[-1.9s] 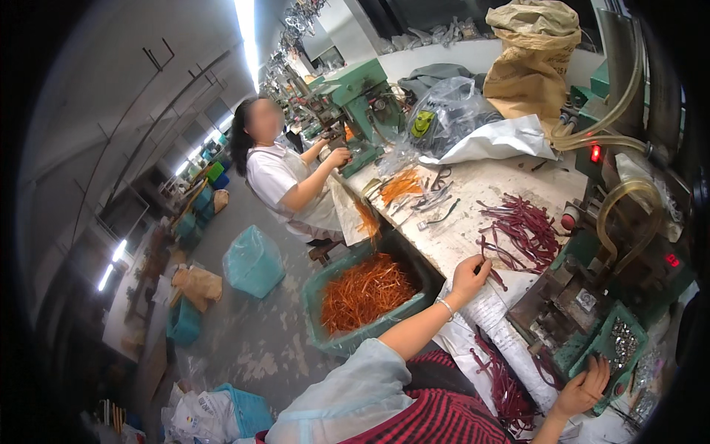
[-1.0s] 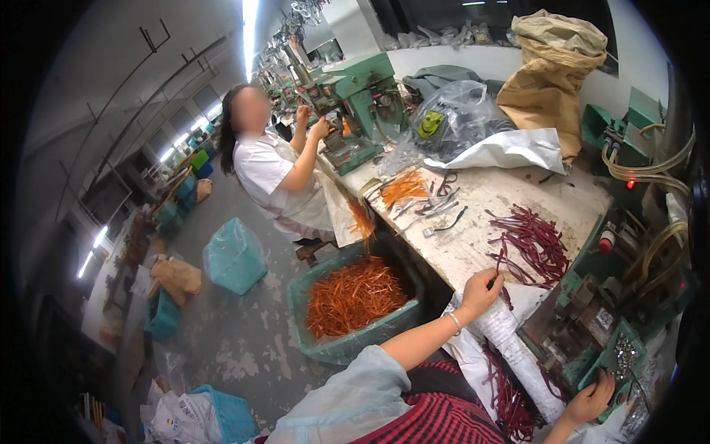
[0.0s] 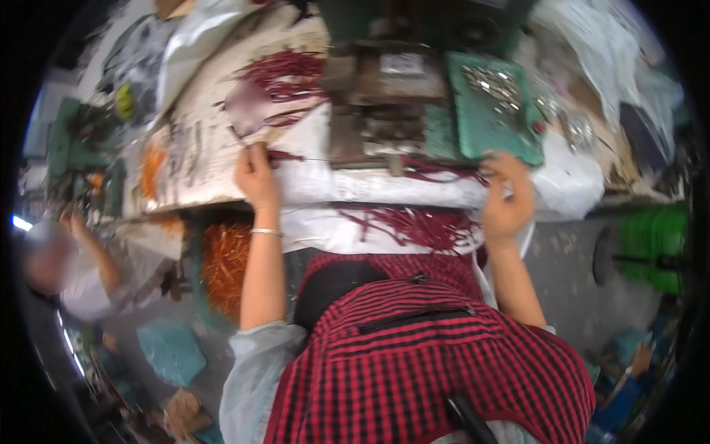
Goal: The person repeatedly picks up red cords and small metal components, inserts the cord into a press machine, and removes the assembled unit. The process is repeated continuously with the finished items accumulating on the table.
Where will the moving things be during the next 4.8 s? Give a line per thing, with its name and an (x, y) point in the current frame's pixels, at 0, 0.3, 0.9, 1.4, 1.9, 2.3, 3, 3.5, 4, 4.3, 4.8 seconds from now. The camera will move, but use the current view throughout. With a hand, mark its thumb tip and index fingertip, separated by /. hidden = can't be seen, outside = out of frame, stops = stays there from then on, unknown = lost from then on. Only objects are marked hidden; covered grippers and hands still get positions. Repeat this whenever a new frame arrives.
dark red plastic strip: (257, 149) (261, 139) (261, 143) (297, 132) (278, 127) (284, 127) (284, 128) (282, 125) (289, 121) stops
bunch of dark red strips: (422, 228) (431, 225) (476, 225) hidden hidden hidden hidden hidden hidden hidden hidden
left hand: (255, 143)/(265, 145) (255, 134)/(266, 135) (258, 140)/(270, 142) (293, 131)/(292, 128) (283, 129)/(285, 138) (285, 130)/(286, 137) (285, 130)/(285, 134) (284, 127)/(286, 135) (290, 122)/(291, 131) stops
right hand: (497, 171)/(488, 165) (340, 244)/(330, 208) (465, 235)/(473, 213) (475, 192)/(481, 163) (452, 188)/(459, 169) (453, 235)/(453, 228) (472, 232)/(476, 227) (475, 234)/(479, 230) stops

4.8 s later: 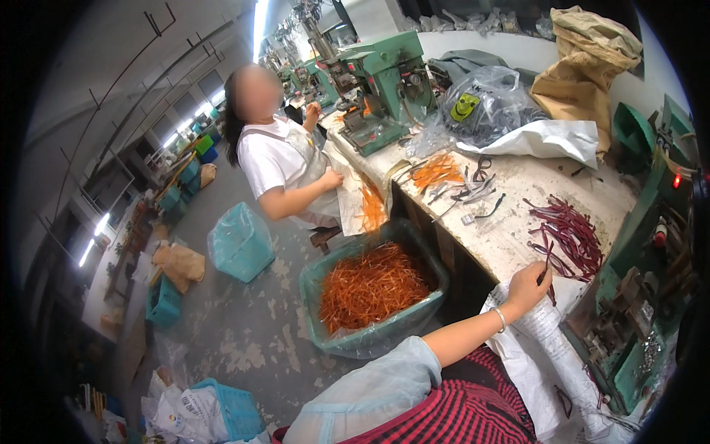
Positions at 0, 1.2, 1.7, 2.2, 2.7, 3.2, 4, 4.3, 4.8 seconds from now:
dark red plastic strip: (548, 269) (548, 270) (549, 271) (202, 163) (440, 243) (638, 334) (636, 338) stops
left hand: (548, 271)/(544, 271) (549, 271)/(546, 270) (551, 272)/(545, 274) (195, 154)/(204, 159) (429, 233)/(433, 240) (623, 350)/(633, 343) (625, 350)/(632, 345) (587, 349)/(602, 341) (545, 249)/(548, 247)
right hand: (534, 441)/(533, 443) (542, 437)/(544, 439) (547, 433)/(551, 434) (555, 419)/(561, 415) (571, 412)/(578, 403) (630, 383)/(634, 379) (622, 385)/(627, 383) (625, 385)/(628, 385) (638, 374)/(642, 369)

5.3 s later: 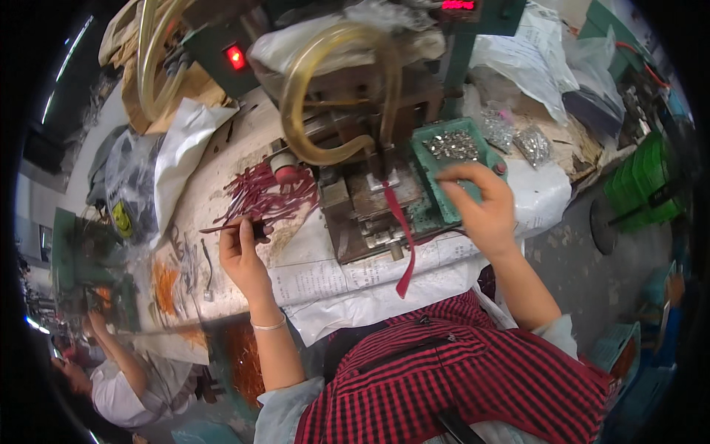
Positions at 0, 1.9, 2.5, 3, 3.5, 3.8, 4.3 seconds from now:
dark red plastic strip: (235, 226) (414, 290) stops
dark red plastic strip: hidden hidden (236, 214) (248, 230) (405, 238) (404, 237) (409, 246)
left hand: (244, 222)/(246, 217) (255, 231)/(253, 226) (244, 220)/(241, 217) (260, 220)/(266, 217) (404, 225)/(407, 222) (406, 218)/(410, 216) (297, 243)/(294, 236)
right hand: (446, 187)/(444, 176) (454, 169)/(453, 160) (479, 200)/(477, 190) (395, 169)/(410, 131) (436, 160)/(440, 117) (471, 185)/(474, 172) (476, 179)/(479, 174)

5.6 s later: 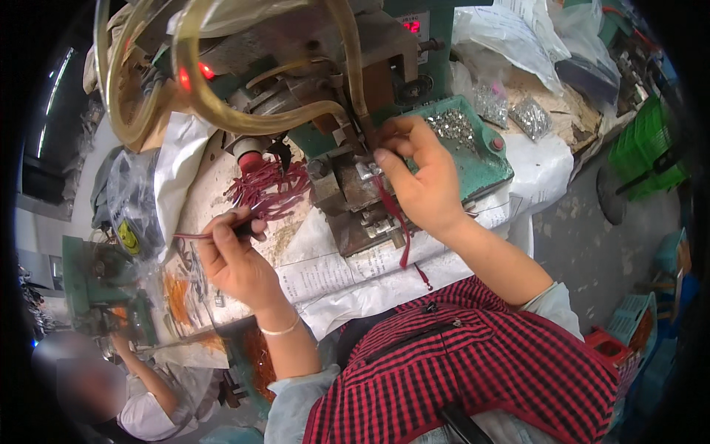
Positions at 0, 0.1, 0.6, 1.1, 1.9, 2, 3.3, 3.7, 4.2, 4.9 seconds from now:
dark red plastic strip: (222, 231) (230, 196) (392, 224) (394, 226) (389, 212) (389, 212) hidden hidden hidden hidden
dark red plastic strip: hidden hidden hidden hidden (222, 230) (214, 249) (227, 259) (236, 268) (238, 265) (273, 278)
left hand: (219, 229)/(235, 220) (238, 185)/(251, 172) (406, 219)/(401, 216) (407, 229)/(406, 209) (225, 234)/(221, 225) (229, 235)/(224, 226) (233, 248)/(235, 245) (230, 264)/(233, 257) (236, 259)/(240, 256) (338, 272)/(334, 266)
right hand: (382, 154)/(386, 131) (378, 157)/(384, 120) (435, 125)/(441, 87) (457, 160)/(463, 155) (502, 169)/(501, 160) (501, 168)/(498, 158) (346, 320)/(298, 326) (337, 405)/(317, 408) (346, 299)/(341, 290) (350, 278)/(347, 274)

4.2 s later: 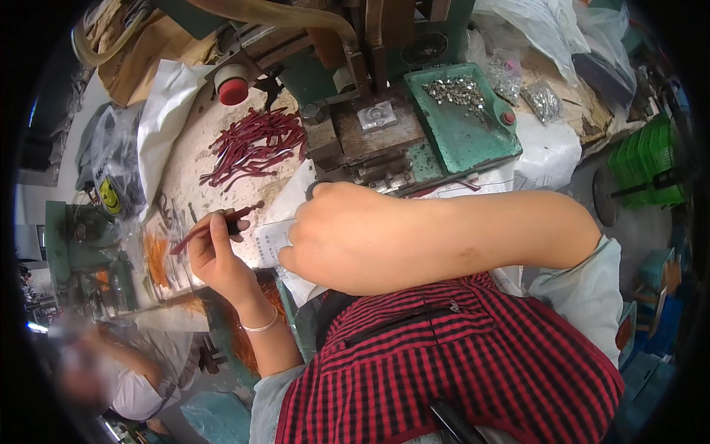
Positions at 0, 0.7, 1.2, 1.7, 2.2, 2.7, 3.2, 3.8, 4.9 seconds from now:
dark red plastic strip: (216, 224) (235, 247) (354, 171) (213, 317) (215, 287) (220, 287) (215, 282) hidden (435, 222)
left hand: (214, 217)/(220, 214) (327, 236)/(322, 229) (358, 209)/(342, 199) (210, 315)/(218, 310) (215, 281)/(226, 282) (224, 278)/(235, 284) (228, 273)/(235, 277) (528, 317)/(529, 306) (428, 250)/(417, 245)
right hand: (332, 268)/(327, 257) (337, 244)/(334, 239) (310, 264)/(296, 246) (263, 290)/(273, 290) (162, 378)/(175, 370) (189, 416)/(191, 390) (222, 263)/(219, 261) (346, 253)/(334, 254) (469, 124)/(464, 110)

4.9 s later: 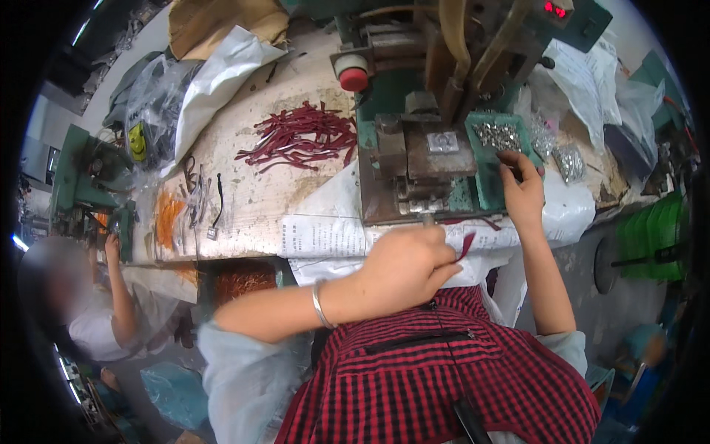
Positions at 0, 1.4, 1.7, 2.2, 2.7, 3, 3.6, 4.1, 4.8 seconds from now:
dark red plastic strip: (464, 246) (397, 238) (453, 202) (450, 204) (455, 204) (455, 204) (455, 204) hidden hidden
dark red plastic strip: hidden hidden hidden hidden hidden hidden (274, 163) (278, 158) (444, 202)
left hand: (451, 271)/(441, 265) (408, 241)/(410, 233) (451, 202)/(463, 191) (453, 198)/(459, 187) (286, 196)/(285, 186) (286, 171)/(290, 161) (273, 159)/(280, 158) (312, 133)/(311, 123) (440, 196)/(455, 191)
right hand: (503, 169)/(501, 156) (505, 173)/(506, 160) (497, 184)/(499, 172) (503, 184)/(508, 179) (517, 174)/(516, 166) (508, 169)/(506, 162) (502, 181)/(499, 171) (445, 141)/(462, 111) (496, 143)/(511, 112)

